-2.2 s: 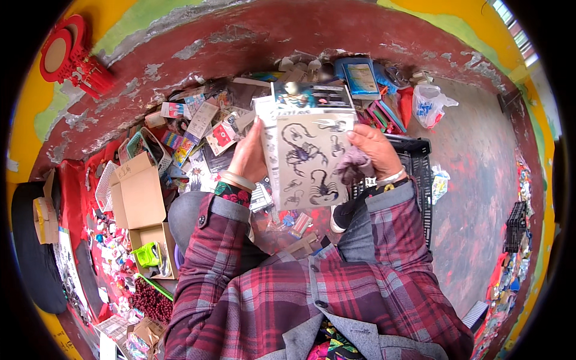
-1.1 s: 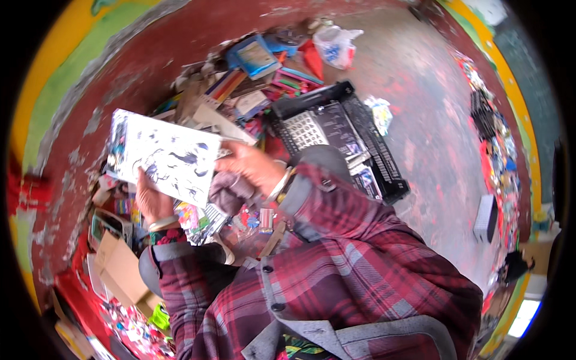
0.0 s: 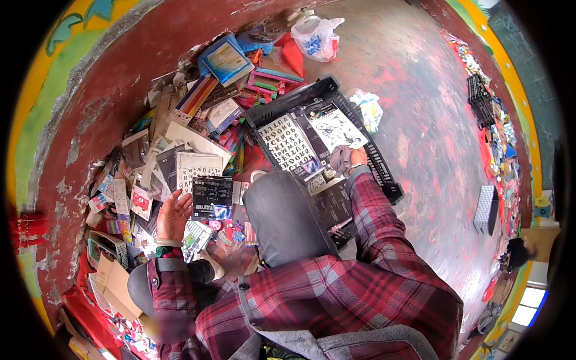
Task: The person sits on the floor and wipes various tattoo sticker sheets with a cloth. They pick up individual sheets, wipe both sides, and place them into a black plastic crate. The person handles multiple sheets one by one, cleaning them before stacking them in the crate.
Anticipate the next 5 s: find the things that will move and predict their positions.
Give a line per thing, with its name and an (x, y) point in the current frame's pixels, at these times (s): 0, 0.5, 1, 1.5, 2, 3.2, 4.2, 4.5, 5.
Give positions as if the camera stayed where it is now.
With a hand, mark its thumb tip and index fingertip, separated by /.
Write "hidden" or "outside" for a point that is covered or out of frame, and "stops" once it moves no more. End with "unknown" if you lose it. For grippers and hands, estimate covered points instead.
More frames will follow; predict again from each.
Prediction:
mauve wiping cloth: (341, 158) (337, 157) (250, 131) (217, 150) (212, 155) (194, 166) (203, 123) (203, 131) (203, 145)
dragon tattoo pack with blue photo: (212, 198) (212, 198) (212, 198) (213, 192) (223, 192) (99, 226) (97, 206) (85, 202) (92, 210)
feather and mandala tattoo pack: hidden hidden hidden hidden hidden (137, 155) (167, 101) (152, 162) (147, 179)
left hand: (170, 196)/(181, 191) (180, 203)/(188, 201) (200, 214)/(197, 213) (210, 193)/(193, 189) (213, 192)/(202, 190) (97, 237)/(93, 224) (125, 223)/(123, 212) (131, 226)/(126, 217) (135, 226)/(130, 218)
right hand: (350, 144)/(350, 140) (338, 144)/(334, 146) (242, 91)/(230, 92) (209, 116)/(201, 116) (202, 120)/(197, 122) (168, 144)/(173, 152) (193, 88)/(188, 85) (174, 118)/(162, 112) (163, 121)/(160, 93)

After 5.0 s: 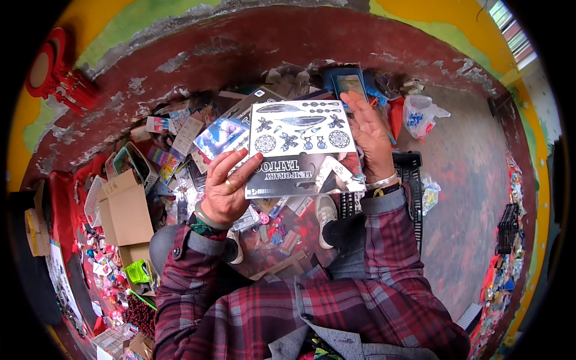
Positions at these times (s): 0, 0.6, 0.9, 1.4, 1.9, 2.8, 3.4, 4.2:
mauve wiping cloth: (362, 158) (357, 170) (353, 165) (363, 159) (385, 152) (347, 153) (247, 172) (251, 165)
dragon tattoo pack with blue photo: (236, 130) (231, 121) (240, 109) (225, 130) (217, 126) (272, 158) (263, 131) (269, 128)
feather and mandala tattoo pack: (304, 148) (300, 147) (299, 131) (310, 125) (346, 109) (269, 104) hidden hidden
left hand: (250, 177)/(256, 167) (246, 178)/(252, 169) (196, 145)/(207, 122) (198, 135)/(210, 124) (173, 134)/(189, 121) (237, 144)/(255, 145) (231, 143)/(258, 138) (236, 145)/(261, 135)
right hand: (352, 119)/(352, 95) (336, 138)/(324, 135) (337, 132)/(326, 129) (347, 126)/(335, 118) (377, 116)/(369, 108) (347, 118)/(339, 125) (254, 175)/(245, 156) (252, 180)/(247, 155)

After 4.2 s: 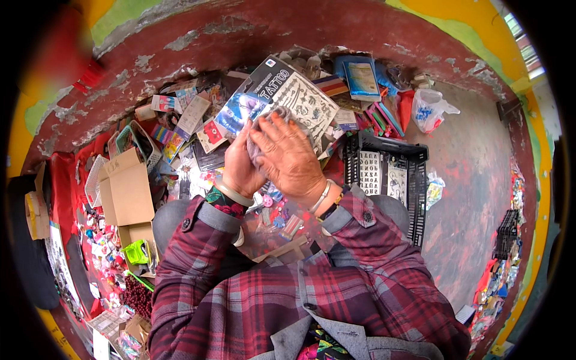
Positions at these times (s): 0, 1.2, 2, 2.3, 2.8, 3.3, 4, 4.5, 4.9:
mauve wiping cloth: (261, 142) (269, 131) (325, 112) (339, 113) (324, 127) (326, 131) (348, 129) (356, 122) (346, 121)
dragon tattoo pack with blue photo: (281, 106) (305, 120) (256, 111) (253, 110) (272, 125) (286, 130) (312, 98) (322, 94) (314, 101)
feather and mandala tattoo pack: hidden hidden hidden hidden hidden hidden (244, 125) (257, 139) (282, 150)
left hand: (246, 122)/(273, 113) (282, 151)/(288, 132) (221, 124)/(233, 108) (221, 123)/(233, 105) (251, 130)/(256, 112) (257, 126)/(263, 117) (235, 108)/(244, 115) (249, 143)/(255, 136) (268, 150)/(268, 147)
right hand: (261, 158)/(257, 132) (268, 150)/(267, 123) (329, 103)/(327, 101) (361, 90)/(343, 93) (328, 112)/(322, 92) (324, 110)/(320, 109) (355, 99)/(352, 92) (358, 98)/(364, 91) (346, 102)/(352, 95)

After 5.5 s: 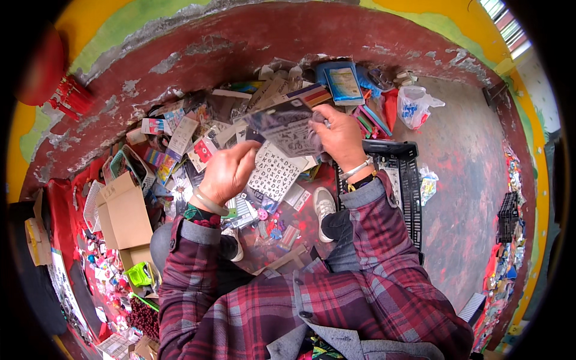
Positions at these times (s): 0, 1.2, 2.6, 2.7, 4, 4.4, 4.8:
mauve wiping cloth: (318, 133) (313, 164) (337, 121) (339, 132) (268, 159) (281, 200) (291, 198)
dragon tattoo pack with blue photo: (288, 129) (270, 181) (258, 164) (257, 169) (258, 208) (253, 203) (264, 197)
left hand: (254, 161)/(257, 153) (251, 161)/(251, 159) (206, 139)/(214, 141) (211, 142)/(217, 144) (246, 152)/(255, 148) (265, 175)/(270, 174) (255, 170)/(261, 166)
right hand: (312, 123)/(313, 113) (302, 156)/(299, 150) (360, 92)/(336, 93) (343, 104)/(333, 104) (271, 200)/(253, 185) (271, 187)/(273, 167) (285, 174)/(297, 169)

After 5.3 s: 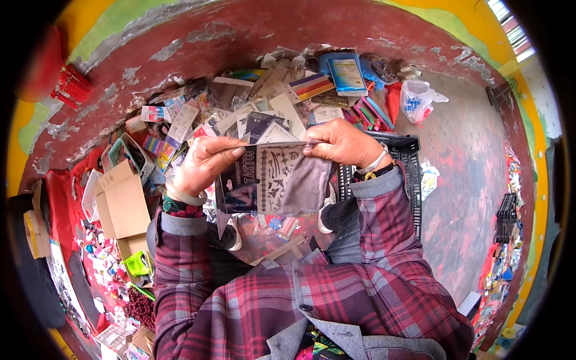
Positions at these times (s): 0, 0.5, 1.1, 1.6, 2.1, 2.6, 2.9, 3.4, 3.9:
mauve wiping cloth: (307, 183) (309, 154) (296, 178) (293, 177) (308, 173) (317, 159) (323, 150) (301, 161) (309, 150)
dragon tattoo pack with blue photo: (268, 178) (266, 160) (270, 174) (265, 173) (263, 166) (264, 160) (284, 148) (283, 175) (278, 159)
feather and mandala tattoo pack: (220, 205) hidden hidden hidden hidden (219, 189) (219, 191) hidden hidden
left hand: (239, 153)/(245, 148) (229, 136)/(235, 128) (276, 156)/(268, 150) (262, 157)/(259, 154) (233, 144)/(232, 141) (223, 131)/(224, 135) (235, 128)/(229, 121) (274, 156)/(274, 152) (254, 145)/(253, 140)
right hand: (307, 154)/(313, 149) (307, 127)/(299, 114) (283, 156)/(283, 153) (284, 163)/(288, 160) (301, 155)/(308, 152) (312, 130)/(313, 131) (309, 123)/(309, 122) (282, 154)/(288, 149) (297, 147)/(306, 147)

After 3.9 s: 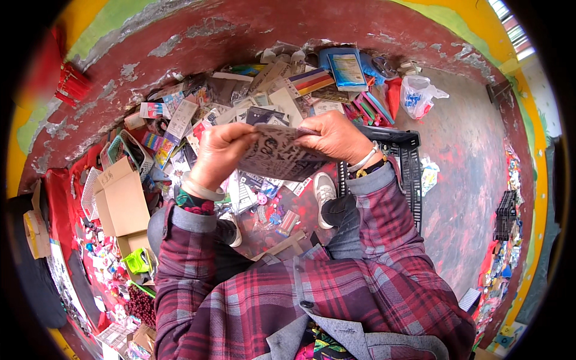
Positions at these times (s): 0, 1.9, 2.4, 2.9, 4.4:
mauve wiping cloth: (311, 144) (315, 108) (257, 145) (286, 136) (340, 98)
dragon tattoo pack with blue photo: (279, 153) (265, 135) (297, 129) (268, 148) (267, 138)
feather and mandala tattoo pack: hidden (284, 202) (280, 216) (259, 205) (268, 214)
left hand: (255, 139)/(253, 134) (249, 142)/(256, 144) (273, 170)/(280, 146) (270, 171)/(295, 152) (233, 155)/(248, 132)
right hand: (298, 141)/(308, 141) (356, 81)/(330, 78) (257, 169)/(243, 132) (281, 125)/(274, 109) (366, 76)/(342, 75)

